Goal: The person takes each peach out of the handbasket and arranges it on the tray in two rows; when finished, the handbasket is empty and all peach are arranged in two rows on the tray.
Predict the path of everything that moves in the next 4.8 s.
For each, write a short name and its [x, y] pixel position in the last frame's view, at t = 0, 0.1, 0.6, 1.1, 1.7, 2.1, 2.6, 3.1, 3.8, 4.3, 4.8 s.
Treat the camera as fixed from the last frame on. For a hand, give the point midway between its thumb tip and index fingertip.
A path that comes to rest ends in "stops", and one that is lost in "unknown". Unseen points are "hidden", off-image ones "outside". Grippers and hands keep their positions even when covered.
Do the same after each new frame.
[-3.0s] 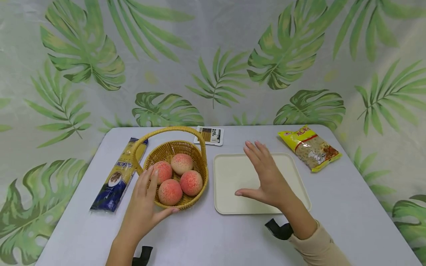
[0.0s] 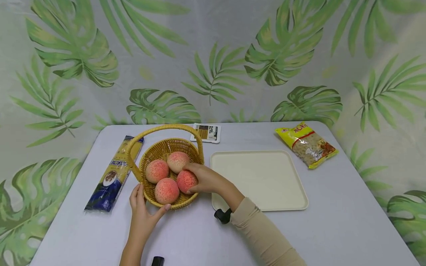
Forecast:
pink peach: [187, 181] [187, 181] [188, 180] [192, 172] [228, 157] [233, 161] stops
right hand: [188, 180] [187, 180] [189, 177] [194, 171] [230, 156] [235, 159] [235, 157] [223, 152] [191, 171] [187, 175] [182, 178]

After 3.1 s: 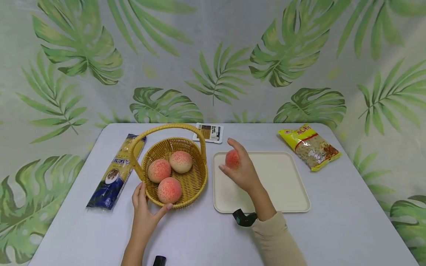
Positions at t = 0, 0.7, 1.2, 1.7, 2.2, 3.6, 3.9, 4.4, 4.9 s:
pink peach: [170, 190] [170, 190] [170, 190] [170, 190] [170, 190] [169, 191] [170, 191] [172, 187] [188, 177]
right hand: [226, 153] [194, 170] [189, 175] [184, 177] [181, 178] [171, 188] [171, 189] [173, 183] [190, 175]

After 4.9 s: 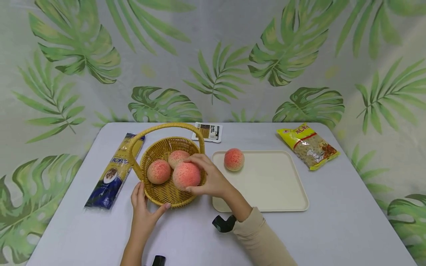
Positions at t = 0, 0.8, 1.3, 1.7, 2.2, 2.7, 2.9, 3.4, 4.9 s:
pink peach: [186, 176] [261, 157] [264, 161] stops
right hand: [189, 174] [262, 155] [267, 157] [269, 156] [269, 155] [235, 152] [215, 158] [191, 163] [182, 156]

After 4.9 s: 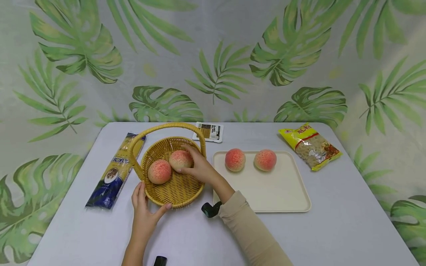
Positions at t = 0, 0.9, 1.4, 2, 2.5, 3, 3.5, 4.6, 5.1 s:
pale pink peach: [180, 161] [179, 162] [178, 160] [177, 164] [215, 172] [237, 189] stops
right hand: [183, 156] [180, 158] [180, 157] [181, 163] [217, 172] [238, 187] [240, 188] [199, 162] [181, 160]

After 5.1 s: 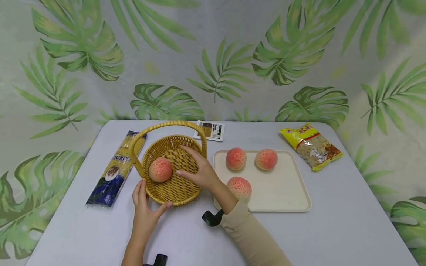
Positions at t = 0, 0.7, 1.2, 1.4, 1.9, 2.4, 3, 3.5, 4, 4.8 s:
pink peach: [160, 170] [160, 170] [160, 170] [160, 170] [160, 170] [160, 170] [160, 171] [163, 170] [193, 168] [268, 183]
right hand: [182, 158] [175, 160] [171, 162] [170, 163] [167, 166] [162, 168] [161, 167] [163, 166] [196, 167] [271, 178]

